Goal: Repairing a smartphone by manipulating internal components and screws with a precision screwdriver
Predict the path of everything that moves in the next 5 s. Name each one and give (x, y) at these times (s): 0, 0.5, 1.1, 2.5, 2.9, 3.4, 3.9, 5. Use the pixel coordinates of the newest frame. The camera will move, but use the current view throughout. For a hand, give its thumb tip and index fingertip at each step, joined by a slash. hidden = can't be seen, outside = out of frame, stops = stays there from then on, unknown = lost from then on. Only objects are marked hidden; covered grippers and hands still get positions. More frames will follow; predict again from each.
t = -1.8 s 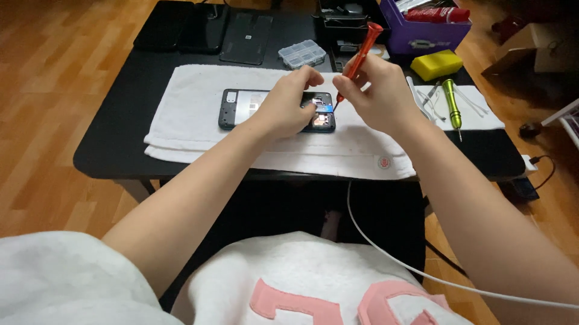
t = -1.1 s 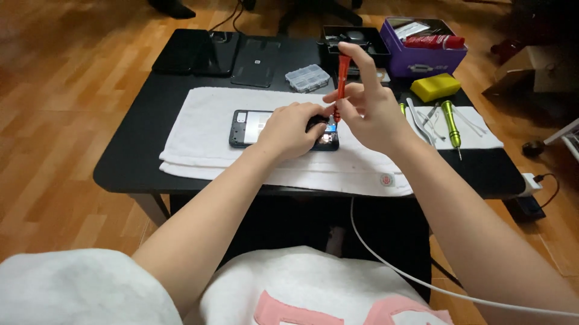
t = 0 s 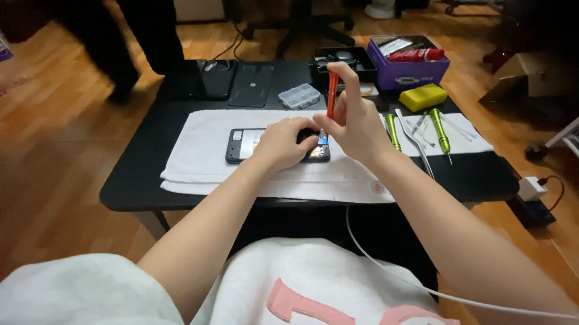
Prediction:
red precision screwdriver: (331, 101) (325, 103) (330, 105) (323, 104) (320, 105) (332, 104) stops
left hand: (316, 137)/(320, 130) (316, 137)/(320, 127) (300, 133)/(319, 130) stops
right hand: (316, 118)/(331, 67) (314, 122)/(327, 67) (316, 120)/(336, 69) (324, 124)/(328, 66) (327, 123)/(321, 69) (324, 118)/(338, 69) stops

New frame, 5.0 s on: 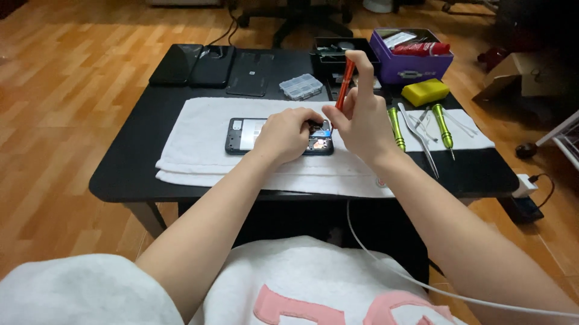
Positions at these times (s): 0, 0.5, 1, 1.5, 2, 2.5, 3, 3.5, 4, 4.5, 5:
red precision screwdriver: (343, 91) (330, 95) (360, 115) (361, 135) stops
small silver metal cover plate: hidden hidden hidden (348, 95) (344, 95) (323, 123) (316, 111) (317, 110) (315, 110) (321, 125) (314, 125)
left hand: (305, 123)/(322, 122) (303, 124)/(322, 122) (298, 117)/(314, 111) (276, 113)/(283, 112) (277, 116)/(283, 116) (281, 115)/(287, 110) (315, 106)/(310, 97) (310, 112)/(311, 95) (311, 112)/(310, 92) (299, 112)/(306, 102) (303, 122)/(304, 113)
right hand: (325, 109)/(349, 55) (323, 116)/(327, 58) (350, 120)/(350, 94) (350, 91)/(349, 85) (349, 95)/(346, 89) (328, 124)/(323, 119) (322, 112)/(311, 101) (325, 116)/(317, 107) (320, 113)/(318, 102) (329, 120)/(319, 117) (321, 124)/(318, 117)

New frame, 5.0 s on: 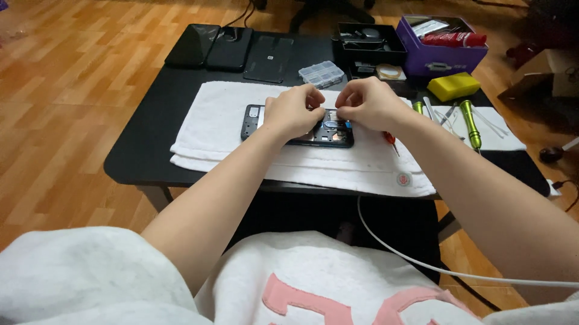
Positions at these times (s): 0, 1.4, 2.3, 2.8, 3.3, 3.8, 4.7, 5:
red precision screwdriver: (388, 136) (388, 136) (388, 136) (388, 136) (398, 121) (411, 71) (411, 90) (405, 100)
left hand: (321, 111)/(322, 102) (323, 112)/(323, 104) (329, 114)/(325, 107) (314, 102)/(322, 98) (312, 88)/(314, 82) (305, 79)/(312, 80) (311, 85)/(318, 82) (312, 74)/(323, 68)
right hand: (340, 114)/(337, 107) (338, 119)/(337, 113) (342, 118)/(342, 102) (339, 119)/(340, 106) (361, 131)/(379, 124) (364, 75)/(377, 82) (360, 94)/(353, 95) (354, 97)/(348, 102)

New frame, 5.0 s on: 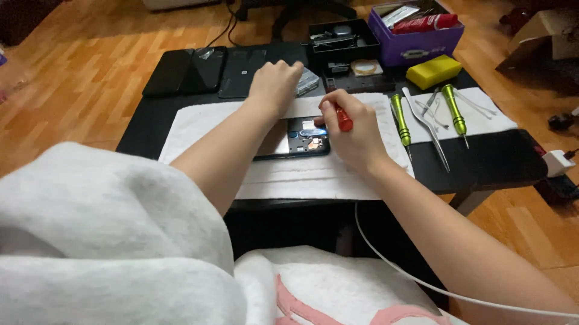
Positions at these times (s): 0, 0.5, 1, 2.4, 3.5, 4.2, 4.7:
red precision screwdriver: (338, 112) (339, 109) (339, 112) (333, 109) (334, 110) (340, 104) (363, 87)
left hand: (285, 82)/(295, 74) (283, 88)/(289, 90) (284, 88)/(287, 91) (286, 95)/(288, 86) (294, 92)/(292, 82) (284, 89)/(287, 89) (290, 92)/(291, 90)
right hand: (321, 103)/(317, 108) (325, 105)/(320, 112) (323, 110)/(318, 111) (322, 113)/(317, 105) (323, 116)/(317, 110) (327, 105)/(324, 100) (353, 80)/(340, 81)

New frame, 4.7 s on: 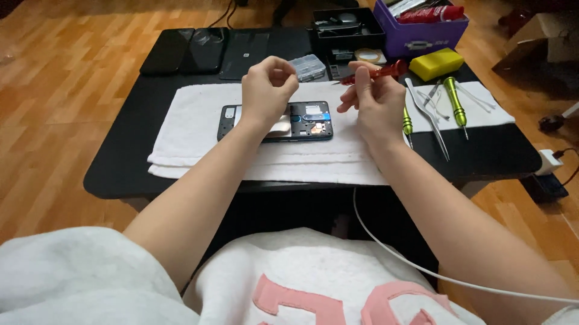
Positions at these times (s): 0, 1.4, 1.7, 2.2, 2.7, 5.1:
red precision screwdriver: (372, 74) (367, 47) (353, 38) (329, 52) (325, 57) (316, 63)
left hand: (296, 77)/(297, 75) (314, 82)/(310, 63) (319, 84)/(321, 68) (313, 102)/(323, 83) (311, 104)/(324, 82) outside
right hand: (361, 66)/(347, 68) (348, 42)/(347, 54) (330, 42)/(336, 50) (313, 67)/(321, 72) (310, 69)/(320, 75) (305, 82)/(313, 19)

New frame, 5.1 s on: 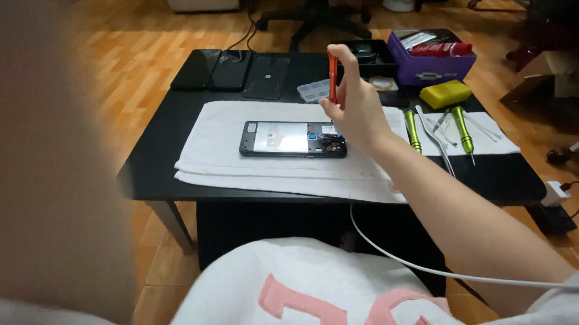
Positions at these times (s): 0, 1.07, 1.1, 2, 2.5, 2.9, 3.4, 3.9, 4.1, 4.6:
left hand: outside (314, 119)/(329, 121) (312, 120)/(329, 120) (312, 117)/(327, 121) (312, 118)/(328, 120) (311, 118)/(326, 122) (313, 118)/(327, 122) (309, 119)/(326, 123) (322, 135)/(319, 113) (319, 160)/(311, 117)
right hand: (321, 103)/(333, 48) (327, 98)/(345, 43) (326, 97)/(344, 42) (323, 99)/(336, 44) (325, 101)/(336, 42) (332, 97)/(332, 48) (333, 102)/(331, 47) (321, 100)/(341, 44) (331, 102)/(332, 50) (326, 97)/(345, 43)

